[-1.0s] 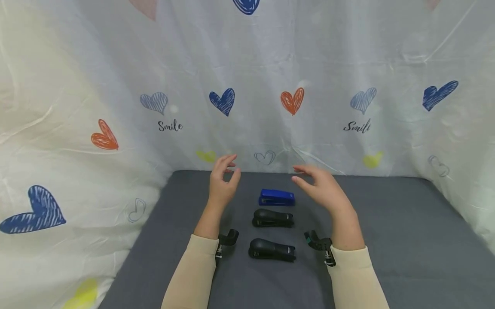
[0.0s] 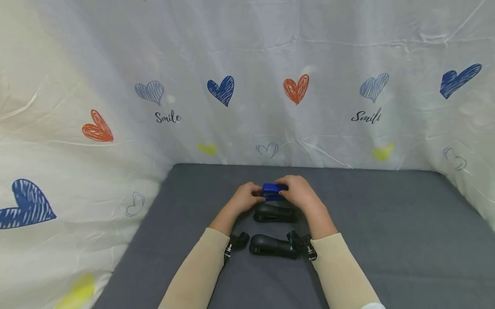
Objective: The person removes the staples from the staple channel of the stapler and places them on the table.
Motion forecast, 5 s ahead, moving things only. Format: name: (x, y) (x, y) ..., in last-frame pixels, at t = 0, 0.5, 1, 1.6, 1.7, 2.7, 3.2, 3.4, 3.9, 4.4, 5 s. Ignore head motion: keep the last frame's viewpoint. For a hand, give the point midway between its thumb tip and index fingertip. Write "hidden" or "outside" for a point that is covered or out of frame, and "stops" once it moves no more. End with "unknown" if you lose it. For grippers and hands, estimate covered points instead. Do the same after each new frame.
blue stapler: (275, 191) (274, 191) (275, 192) (280, 191) (281, 191) (288, 192) (292, 193) (294, 194) (293, 194) (288, 195) (288, 195)
right hand: (276, 187) (275, 188) (275, 189) (283, 180) (284, 179) (308, 177) (319, 184) (322, 187) (319, 181) (303, 174) (288, 191)

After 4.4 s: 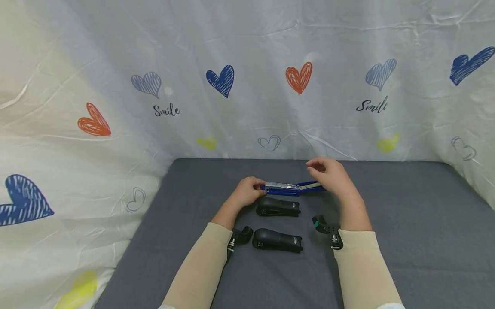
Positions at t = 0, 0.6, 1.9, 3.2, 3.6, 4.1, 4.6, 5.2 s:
silver staple strip: (283, 185) (283, 185) (280, 184) (286, 177) (292, 172) (307, 168) (327, 166) (346, 171)
right hand: (307, 167) (291, 185) (283, 182) (290, 175) (297, 172) (312, 168) (332, 166) (351, 172)

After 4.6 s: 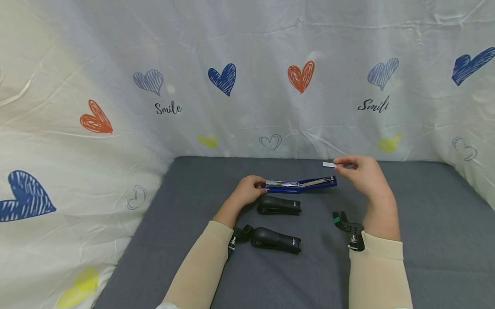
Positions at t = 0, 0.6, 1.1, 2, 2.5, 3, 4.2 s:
silver staple strip: (329, 165) (347, 171) (346, 182) (342, 190) stops
right hand: (333, 166) (352, 171) (352, 183) (348, 186) (333, 164) (300, 167) (276, 188)

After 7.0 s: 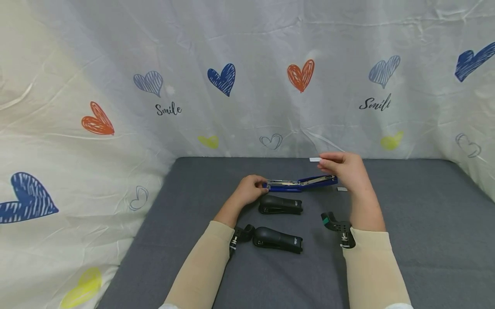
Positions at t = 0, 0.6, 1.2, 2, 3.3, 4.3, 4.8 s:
black stapler: (280, 205) (280, 205) (280, 205) (280, 205) (280, 205) (280, 205) (266, 205)
silver staple strip: (315, 160) (344, 164) (359, 176) (358, 188) hidden (360, 189) (360, 189)
left hand: (266, 186) (266, 186) (267, 186) (267, 185) (267, 186) (267, 185) (257, 197)
right hand: (319, 159) (346, 164) (363, 177) (363, 188) (323, 160) (264, 197) (262, 202)

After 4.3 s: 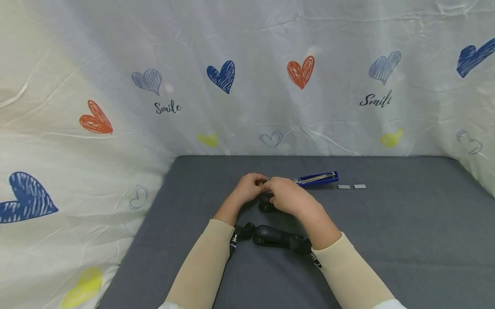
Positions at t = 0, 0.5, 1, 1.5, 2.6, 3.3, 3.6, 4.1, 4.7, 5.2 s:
black stapler: (268, 203) (267, 204) (271, 201) (288, 202) (304, 207) (304, 208) (294, 209) stops
left hand: (268, 183) (257, 196) (262, 207) stops
right hand: (264, 195) (262, 200) (264, 199) (277, 189) (330, 196) (326, 190) (319, 183) (299, 190) (290, 206) (286, 210)

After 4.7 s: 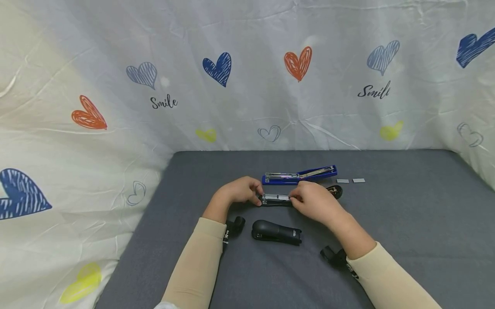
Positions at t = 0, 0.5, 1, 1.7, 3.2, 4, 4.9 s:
silver staple strip: (283, 197) (281, 198) (279, 195) (281, 190) (307, 172) (343, 172) (349, 198)
right hand: (289, 201) (284, 204) (279, 199) (277, 195) (311, 176) (344, 176) (353, 201)

